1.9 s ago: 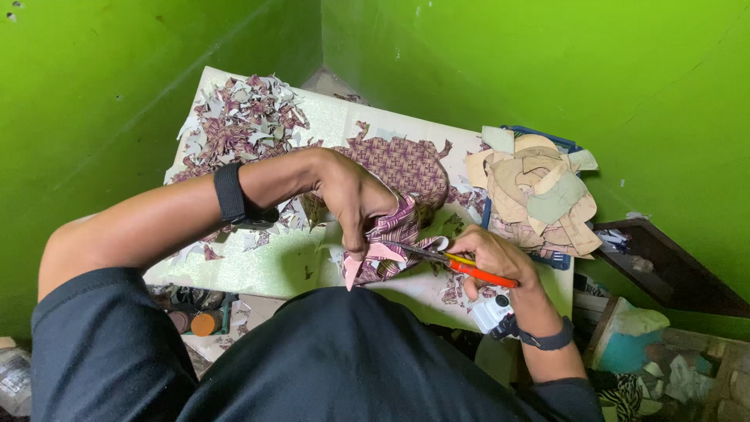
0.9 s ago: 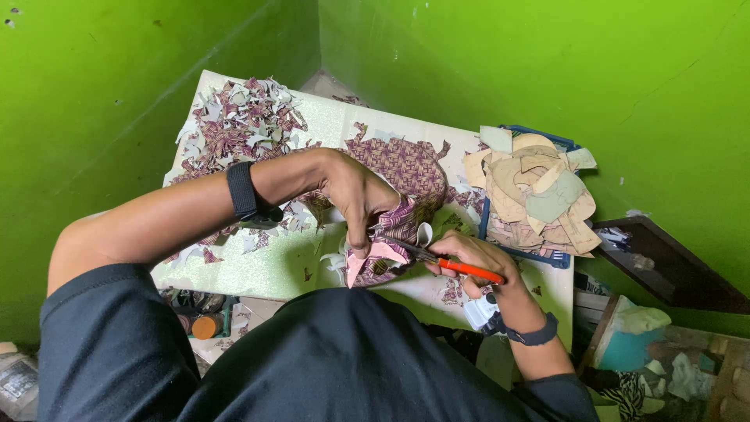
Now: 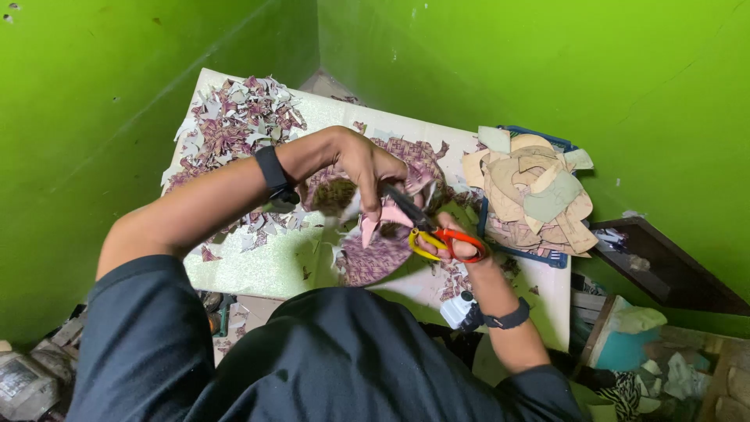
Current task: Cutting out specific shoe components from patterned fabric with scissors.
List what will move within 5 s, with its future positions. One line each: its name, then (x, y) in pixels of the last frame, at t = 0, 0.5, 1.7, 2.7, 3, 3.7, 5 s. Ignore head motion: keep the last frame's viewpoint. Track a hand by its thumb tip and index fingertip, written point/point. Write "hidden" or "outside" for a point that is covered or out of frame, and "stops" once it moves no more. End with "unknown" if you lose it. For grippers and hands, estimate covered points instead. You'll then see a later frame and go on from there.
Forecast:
red and yellow handled scissors: (430, 230) (449, 208) (387, 214) (406, 212) (392, 211) (358, 209) (366, 206)
pink pattern template: (384, 219) (392, 184) (302, 199) (326, 211) (323, 217) (313, 224) (322, 208)
large purple patterned fabric sheet: (393, 182) (327, 161) stops
small purple patterned fabric piece: hidden (377, 172) (315, 197) (335, 207) (326, 208) (319, 212) (322, 190)
left hand: (369, 219)/(380, 208) (388, 197)/(395, 139) (295, 196)/(270, 152) (312, 214)/(304, 174) (304, 202)/(304, 183) (313, 221)/(316, 214) (317, 204)/(318, 194)
right hand: (442, 221)/(423, 237) (424, 228)/(428, 225) (334, 220)/(354, 213) (355, 214)/(373, 211) (348, 212)/(366, 209) (327, 206)/(346, 204) (336, 207)/(353, 203)

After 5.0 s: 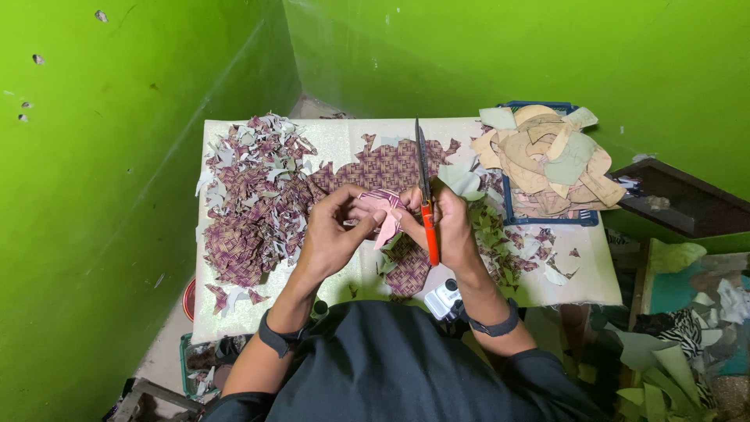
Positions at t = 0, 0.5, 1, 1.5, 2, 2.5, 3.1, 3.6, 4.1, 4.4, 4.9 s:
red and yellow handled scissors: (427, 204) (431, 201) (428, 203) (428, 203) (426, 205) (427, 203) (429, 203) (436, 216) (423, 238) stops
pink pattern template: (384, 217) (386, 214) (384, 210) (380, 209) (378, 209) (381, 211) (380, 207) (366, 167) (378, 165) stops
small purple patterned fabric piece: (381, 199) (381, 198) (377, 195) (374, 192) (371, 194) (372, 198) (376, 195) (359, 157) (369, 153) stops
left hand: (379, 214)/(377, 205) (382, 216)/(375, 202) (381, 217)/(377, 201) (378, 212)/(372, 201) (382, 217)/(374, 204) (371, 206)/(370, 207) (378, 211)/(372, 202) (367, 175)/(351, 161) (379, 176)/(365, 158) (382, 179)/(368, 161) (378, 175)/(364, 159)
right hand: (397, 213)/(414, 205) (397, 211)/(416, 207) (396, 209)/(415, 205) (394, 211)/(414, 207) (393, 211)/(411, 209) (394, 211)/(412, 206) (395, 213)/(415, 208) (413, 228)/(419, 220) (418, 272)/(409, 244) stops

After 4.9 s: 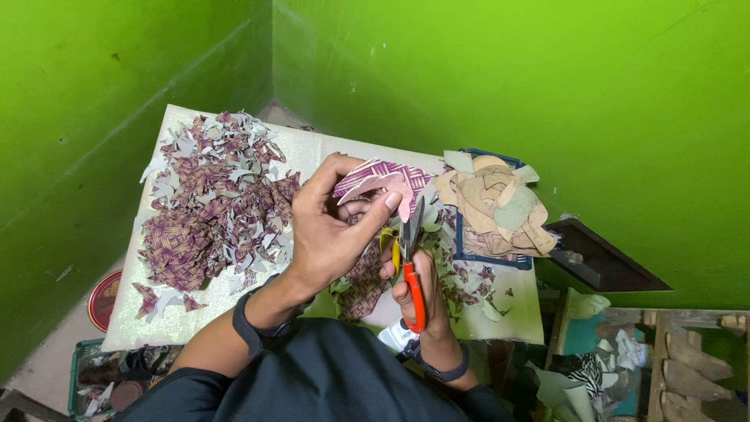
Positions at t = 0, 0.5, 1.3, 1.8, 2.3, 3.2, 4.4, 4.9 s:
red and yellow handled scissors: (408, 259) (407, 260) (411, 258) (412, 257) (413, 259) (420, 263) (417, 258) (457, 244)
pink pattern template: (390, 185) (389, 185) (394, 190) (394, 191) (391, 195) (393, 211) (399, 217) (397, 235)
small purple patterned fabric piece: (384, 172) (381, 172) (386, 177) (384, 178) (381, 178) (382, 191) (384, 197) (388, 216)
left hand: (390, 196)/(379, 179) (387, 194)/(375, 178) (395, 200)/(380, 185) (394, 201)/(380, 186) (391, 207)/(382, 184) (392, 222)/(386, 201) (399, 227)/(393, 204) (393, 247)/(395, 222)
right hand: (401, 296)/(387, 261) (406, 298)/(387, 266) (409, 296)/(390, 264) (411, 294)/(393, 269) (415, 297)/(396, 269) (421, 306)/(408, 270) (418, 294)/(398, 268) (441, 256)/(427, 254)

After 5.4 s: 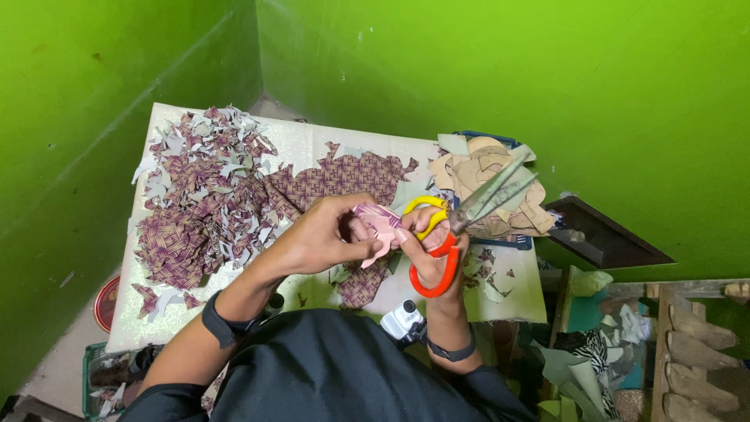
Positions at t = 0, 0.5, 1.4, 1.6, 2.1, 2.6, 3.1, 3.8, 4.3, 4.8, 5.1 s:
red and yellow handled scissors: (452, 225) (455, 228) (410, 252) (410, 253) (411, 253) (411, 253) (413, 253) (412, 245) (454, 230) (451, 233) (422, 240)
pink pattern template: (383, 232) (383, 221) (398, 188) (398, 190) (395, 192) (393, 195) (397, 203) (397, 205) (390, 234) (394, 234) (380, 212)
small purple patterned fabric piece: (381, 216) (383, 208) (399, 172) (400, 175) (395, 175) (389, 176) (394, 180) (392, 181) (389, 219) (394, 220) (383, 195)
left hand: (379, 248)/(377, 229) (382, 226)/(374, 219) (397, 195)/(394, 183) (399, 200)/(393, 187) (395, 200)/(390, 190) (390, 202)/(380, 195) (394, 210)/(390, 198) (399, 211)/(396, 202) (383, 248)/(372, 235) (388, 231)/(384, 222) (376, 209)/(374, 201)
right hand: (400, 235)/(420, 227) (401, 229)/(420, 224) (412, 284)/(387, 256) (411, 286)/(388, 255) (421, 287)/(388, 260) (416, 291)/(400, 268) (414, 290)/(397, 260) (414, 280)/(395, 265) (405, 241)/(418, 232) (404, 235)/(420, 230) (392, 255)/(399, 243)

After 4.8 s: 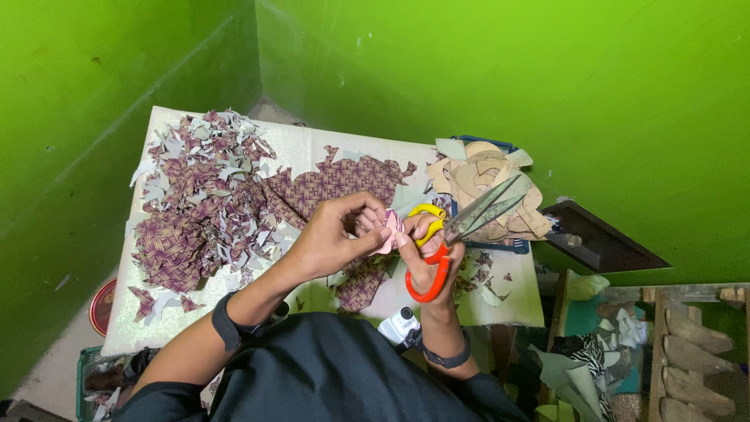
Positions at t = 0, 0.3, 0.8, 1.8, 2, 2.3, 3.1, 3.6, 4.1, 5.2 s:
red and yellow handled scissors: (449, 234) (420, 241) (390, 253) (394, 253) (393, 251) (413, 239) (433, 237) (442, 250) (493, 226) (491, 221)
pink pattern template: (393, 236) (378, 214) (378, 209) (380, 221) (380, 221) (378, 221) (369, 225) (399, 227) (457, 242) (472, 218)
small purple patterned fabric piece: (393, 222) (381, 196) (379, 193) (381, 198) (379, 196) (379, 202) (382, 229) (409, 235) (459, 234) (472, 230)
left hand: (386, 232)/(382, 223) (374, 211)/(372, 202) (371, 207)/(370, 198) (377, 218)/(378, 207) (377, 218)/(376, 206) (373, 221)/(373, 212) (361, 233)/(348, 182) (391, 224)/(382, 200) (456, 236)/(454, 216) (466, 223)/(471, 220)
right hand: (402, 237)/(418, 232) (390, 257)/(397, 244) (379, 285)/(375, 259) (392, 291)/(377, 259) (399, 287)/(381, 267) (387, 259)/(396, 251) (391, 244)/(407, 237) (410, 251)/(427, 247) (465, 229)/(482, 231) (480, 227)/(491, 229)

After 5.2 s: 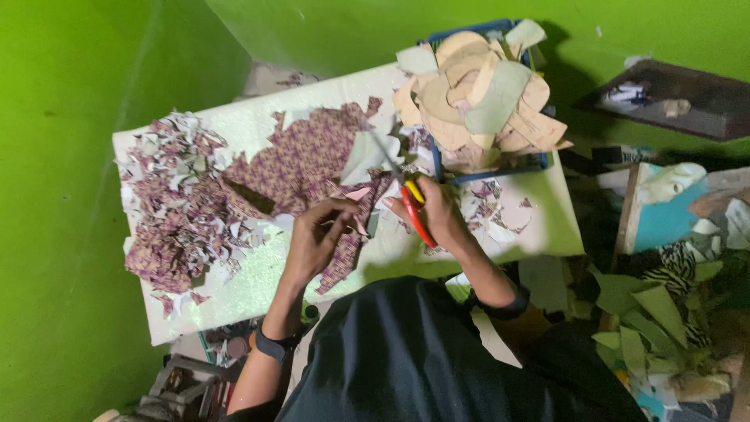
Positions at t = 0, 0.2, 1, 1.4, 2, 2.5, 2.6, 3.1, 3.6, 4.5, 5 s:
red and yellow handled scissors: (404, 190) (411, 206) (429, 217) stops
pink pattern template: (356, 206) (352, 201) (369, 207) (348, 219) (239, 245) (144, 243) (132, 234) (156, 231) (269, 220) (377, 209) (341, 190)
small purple patterned fabric piece: (360, 222) (358, 215) (363, 220) (324, 234) (215, 251) (94, 269) (81, 268) (84, 261) hidden hidden hidden
left hand: (349, 215)/(356, 210) (348, 209)/(332, 201) (369, 216)/(350, 196) (335, 235)/(322, 219) (210, 255)/(211, 244) (107, 270)/(99, 255) (94, 265)/(80, 253) (93, 268)/(72, 246) (135, 258)/(120, 250) (325, 204)/(322, 197) (335, 217)/(330, 209)
right hand: (389, 204)/(410, 199) (409, 214)/(421, 196) (391, 215)/(393, 214) (347, 215)/(347, 212) (239, 262)/(241, 244) (136, 256)/(141, 247) (124, 251)/(129, 243) (140, 241)/(158, 231) (260, 224)/(262, 224) (371, 211)/(372, 210) (351, 201)/(345, 184)

